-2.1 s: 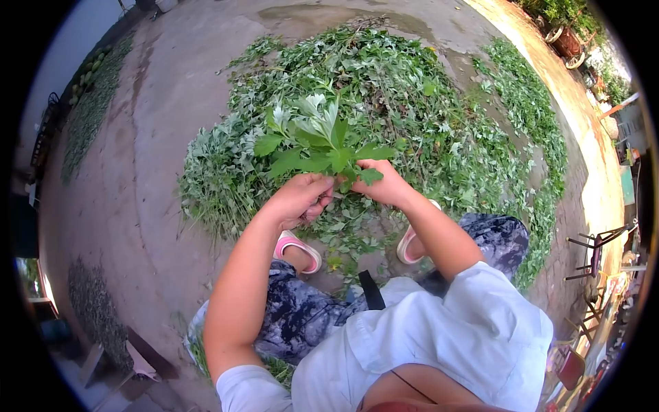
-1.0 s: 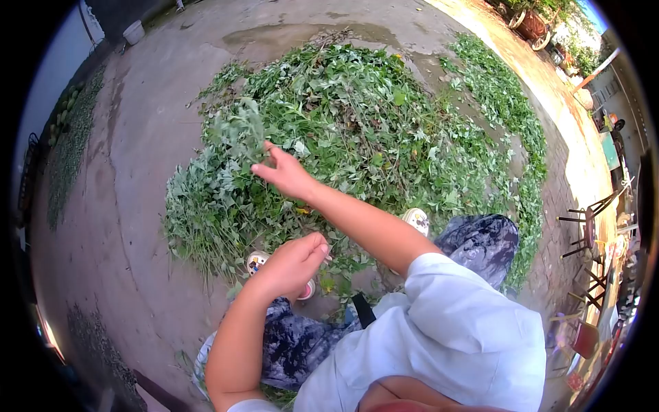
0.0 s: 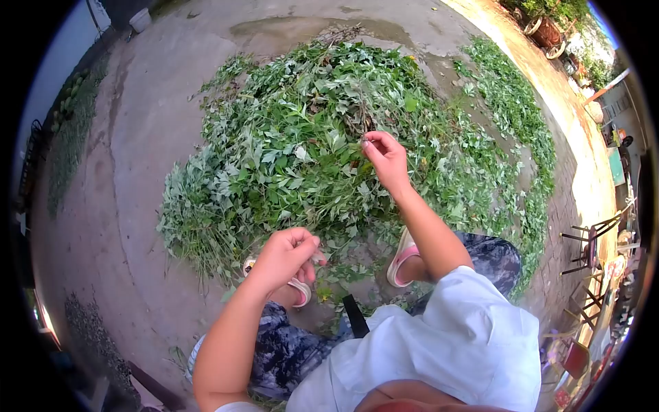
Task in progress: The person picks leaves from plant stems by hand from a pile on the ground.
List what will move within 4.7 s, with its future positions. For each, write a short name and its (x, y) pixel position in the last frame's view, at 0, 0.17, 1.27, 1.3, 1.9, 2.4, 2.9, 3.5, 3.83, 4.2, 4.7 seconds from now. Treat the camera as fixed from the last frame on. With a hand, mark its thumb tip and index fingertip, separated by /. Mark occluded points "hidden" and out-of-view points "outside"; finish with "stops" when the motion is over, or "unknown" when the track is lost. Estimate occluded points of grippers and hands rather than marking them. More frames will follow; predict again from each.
thin mugwort stem with pale leaves: (364, 118) (370, 140) (343, 208) (348, 206) (420, 96) hidden hidden hidden hidden hidden hidden
long leafy mugwort stem: hidden hidden hidden hidden hidden (340, 115) (325, 158) (259, 168) (246, 190) (324, 167) (305, 123)
handful of withered leaf scraps: (317, 257) (319, 249) (337, 286) (339, 287) (302, 256) (276, 241) (278, 246) (282, 253) (276, 251) (269, 249) hidden
left hand: (318, 242)/(317, 252) (315, 233)/(320, 237) (336, 250)/(335, 271) (341, 253)/(338, 275) (295, 225)/(298, 246) (263, 203)/(274, 223) (269, 214)/(282, 222) (276, 224)/(286, 222) (272, 226)/(284, 226) (264, 224)/(271, 235) (282, 228)/(272, 249)
right hand: (364, 145)/(363, 140) (377, 164)/(376, 154) (358, 204)/(346, 199) (355, 202)/(340, 203) (410, 120)/(406, 117) (342, 131)/(351, 130) (341, 189)/(338, 186) (292, 246)/(283, 234) (284, 252)/(281, 243) (335, 205)/(338, 225) (324, 150)/(332, 148)

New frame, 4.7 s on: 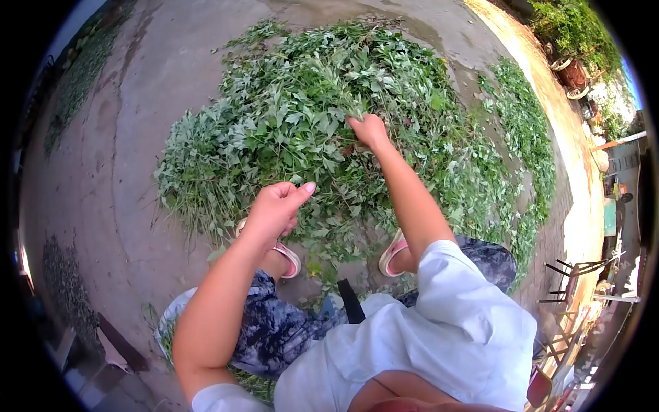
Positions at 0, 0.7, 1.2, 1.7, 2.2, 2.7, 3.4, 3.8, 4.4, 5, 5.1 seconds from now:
long leafy mugwort stem: (338, 93) (322, 96) (430, 81) (496, 102) (499, 111) (454, 105) (460, 91) (398, 106) (405, 97) (490, 109) (484, 107)
slender leafy mugwort stem: hidden hidden hidden (520, 194) (532, 203) (500, 188) (502, 182) (504, 195) (492, 183) (480, 183) (398, 186)
left hand: (309, 184)/(293, 203) (334, 171)/(335, 149) (374, 168)/(378, 180) (387, 188)/(382, 201) (404, 202)/(398, 215) (369, 176)/(374, 184) (355, 172)/(362, 175) (376, 189)/(379, 193) (367, 178)/(371, 181) (328, 197)/(331, 199) (261, 202)/(265, 205)
right hand: (351, 122)/(358, 123) (337, 163)/(332, 163) (410, 117)/(394, 121) (483, 95)/(476, 95) (489, 106)/(483, 107) (439, 121)/(431, 124) (458, 127)/(458, 129) (426, 154)/(420, 143) (413, 147)/(410, 137) (484, 98)/(480, 101) (478, 100)/(473, 103)

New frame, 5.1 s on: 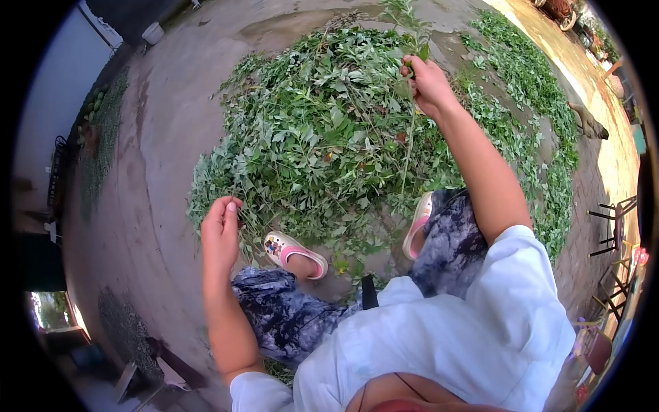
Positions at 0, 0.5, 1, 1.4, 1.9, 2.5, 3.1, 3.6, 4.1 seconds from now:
long leafy mugwort stem: (415, 62) (316, 96) (277, 136) (284, 120) hidden hidden hidden hidden hidden
slender leafy mugwort stem: (293, 165) (169, 260) (169, 260) (169, 260) hidden hidden hidden hidden hidden
silvery mugwort sprig: hidden hidden hidden hidden hidden hidden (222, 189) (209, 198) (199, 184)
left hand: (232, 207)/(239, 209) (239, 379)/(232, 381) (285, 242)/(290, 241) (258, 260)/(252, 271) (241, 280)/(242, 284) (234, 228)/(236, 226) (226, 197)/(228, 201) (215, 217)/(215, 216) (214, 228)/(221, 237)
right hand: (405, 58)/(403, 63) (310, 91)/(309, 94) (272, 129)/(268, 134) (291, 106)/(284, 119) (236, 192)/(243, 184) (327, 248)/(328, 244) (331, 239)/(331, 236) (316, 243)/(316, 238) (215, 220)/(220, 221)

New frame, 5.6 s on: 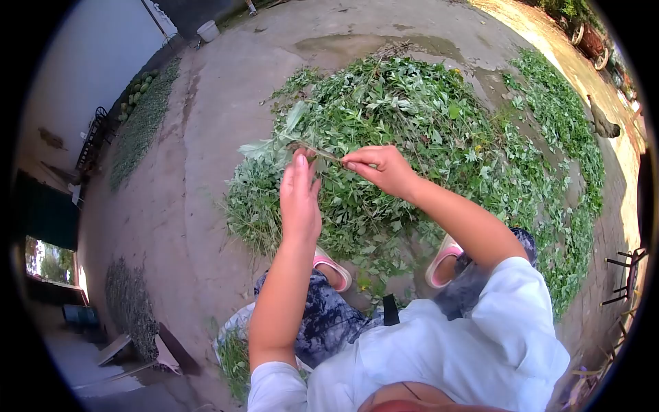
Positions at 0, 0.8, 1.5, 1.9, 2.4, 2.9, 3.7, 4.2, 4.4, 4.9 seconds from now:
silvery mugwort sprig: (293, 142) (313, 143) (371, 155) (376, 184) hidden hidden hidden hidden hidden hidden
small green leafy sprig: hidden hidden hidden hidden (390, 175) (377, 147) (367, 168) (408, 205) hidden hidden
tall sparsely leaved stem: hidden hidden hidden hidden hidden hidden hidden hidden (420, 157) (411, 142)
left hand: (298, 160)/(306, 151) (298, 154)/(311, 156) (359, 175)/(365, 182) (361, 165)/(365, 171) (308, 159)/(317, 165) (333, 171)/(335, 176) (365, 188)/(365, 190) (370, 194)/(367, 191) (286, 208)/(283, 207) (226, 373)/(221, 372)
right hand: (353, 167)/(347, 161) (340, 197)/(337, 189) (374, 180)/(365, 172) (371, 167)/(368, 165) (405, 207)/(393, 199) (364, 189)/(358, 186) (379, 185)/(373, 181) (408, 185)/(404, 186) (478, 192)/(481, 189) (424, 175)/(428, 175)

